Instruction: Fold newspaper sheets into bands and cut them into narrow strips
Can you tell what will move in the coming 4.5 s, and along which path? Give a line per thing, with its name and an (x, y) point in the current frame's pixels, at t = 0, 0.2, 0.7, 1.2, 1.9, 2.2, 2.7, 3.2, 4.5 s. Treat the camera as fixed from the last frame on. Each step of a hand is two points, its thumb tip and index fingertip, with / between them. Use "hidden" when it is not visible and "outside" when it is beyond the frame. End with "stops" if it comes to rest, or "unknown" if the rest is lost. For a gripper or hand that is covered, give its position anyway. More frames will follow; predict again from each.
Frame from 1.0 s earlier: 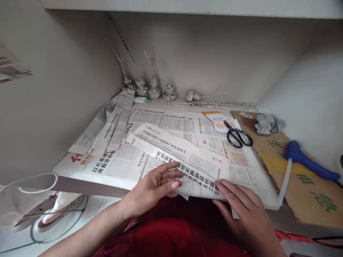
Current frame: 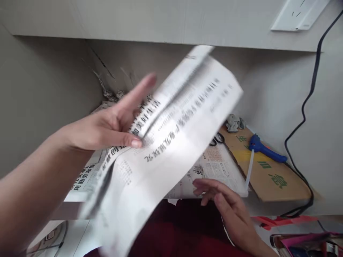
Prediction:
folded newspaper sheet: (162, 173) (163, 169) (174, 163) (171, 162) (168, 158) stops
right hand: (212, 194)/(200, 184) (214, 178)/(203, 180) (216, 177)/(223, 161) (218, 172)/(215, 169) (205, 169)/(204, 171) (204, 163)/(212, 172) (203, 162)/(210, 167) (202, 160)/(209, 167) (205, 160)/(200, 154)

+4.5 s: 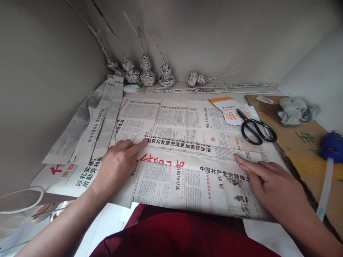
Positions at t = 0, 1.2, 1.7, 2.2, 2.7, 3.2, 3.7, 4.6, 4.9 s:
left hand: (134, 150)/(146, 141) (136, 150)/(145, 141) (144, 158)/(145, 144) (164, 176)/(155, 141) (163, 173)/(158, 144) (156, 161)/(159, 144) (158, 162)/(165, 145) (164, 163)/(163, 145) (169, 159)/(168, 146)
right hand: (246, 168)/(237, 156) (251, 165)/(238, 153) (251, 165)/(238, 155) (251, 168)/(237, 154) (248, 169)/(236, 152) (245, 164)/(246, 156) (243, 165)/(250, 166) (201, 158)/(209, 164) (201, 158)/(208, 164)

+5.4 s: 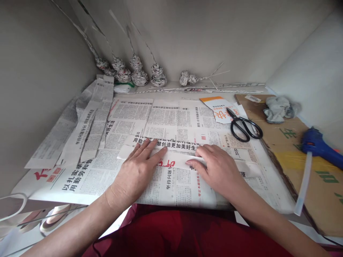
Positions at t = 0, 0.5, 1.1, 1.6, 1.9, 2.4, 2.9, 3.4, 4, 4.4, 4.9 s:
folded newspaper sheet: (185, 155) (184, 154) (182, 155) (178, 153) (179, 154) (178, 154) (178, 153) (178, 154) (181, 153) stops
left hand: (154, 159)/(164, 149) (160, 152)/(158, 147) (152, 152)/(143, 147) (134, 150)/(125, 138) (131, 148)/(124, 138) (125, 147)/(119, 138) (117, 162)/(128, 152) (112, 164)/(122, 149) (146, 186)/(132, 151) (155, 203)/(147, 153) (163, 197)/(159, 155)

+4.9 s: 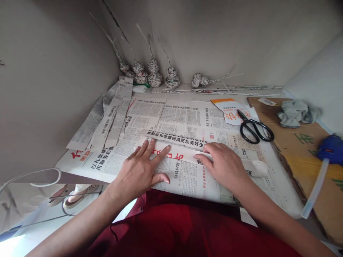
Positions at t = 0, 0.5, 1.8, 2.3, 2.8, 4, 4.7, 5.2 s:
folded newspaper sheet: (190, 148) (191, 148) (196, 150) stops
left hand: (171, 184)/(169, 148) (174, 185)/(160, 141) (173, 183)/(158, 142) (172, 179)/(171, 148) (174, 177)/(170, 147) (178, 164)/(171, 146) (184, 160)/(170, 144) (181, 160)/(177, 150)
right hand: (197, 154)/(206, 157) (164, 157)/(174, 153) (153, 150)/(158, 147) (182, 166)/(187, 159) (198, 169)/(206, 165) (216, 161)/(235, 167) (221, 172)/(238, 170) (221, 166)/(238, 168)

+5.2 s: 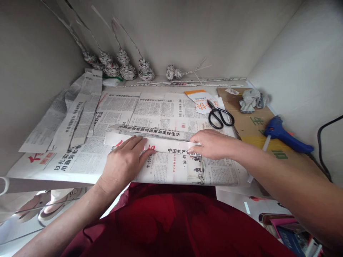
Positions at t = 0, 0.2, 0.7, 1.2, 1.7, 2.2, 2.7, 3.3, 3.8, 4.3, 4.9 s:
left hand: (152, 150)/(149, 141) (169, 152)/(169, 137) (181, 151)/(176, 146) (180, 150)/(174, 145) (179, 149)/(173, 145) (176, 147)/(171, 140) (169, 143)/(170, 139) (166, 143)/(168, 139) (149, 143)/(149, 138) (148, 162)/(154, 145) (160, 187)/(172, 149)
right hand: (189, 151)/(202, 151) (189, 151)/(201, 151) (192, 158)/(202, 155) (207, 153)/(220, 158) (208, 155)/(219, 158) (211, 148)/(224, 159) (214, 147)/(219, 154) (216, 149)/(219, 154) (217, 150)/(221, 155) (219, 150)/(222, 154) (232, 154)/(230, 149)

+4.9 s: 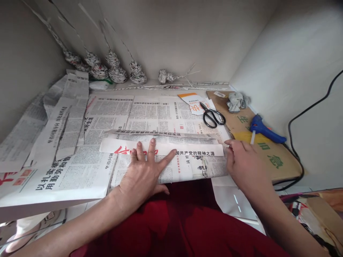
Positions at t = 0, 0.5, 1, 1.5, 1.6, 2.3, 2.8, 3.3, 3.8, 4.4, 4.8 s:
left hand: (165, 191)/(175, 150) (164, 185)/(171, 148) (144, 190)/(123, 144) (147, 188)/(139, 148) (146, 188)/(134, 147) (155, 145)/(153, 126) (154, 146)/(155, 136) (156, 138)/(153, 137) (156, 139)/(145, 135) (155, 137)/(150, 129) (157, 143)/(153, 133)
right hand: (230, 149)/(227, 145) (168, 190)/(174, 153) (207, 170)/(215, 148) (144, 185)/(140, 152) (141, 188)/(141, 152) (204, 159)/(204, 148) (203, 156)/(199, 140) (198, 153)/(197, 142) (193, 149)/(196, 132) (189, 143)/(192, 125) (189, 143)/(191, 129)

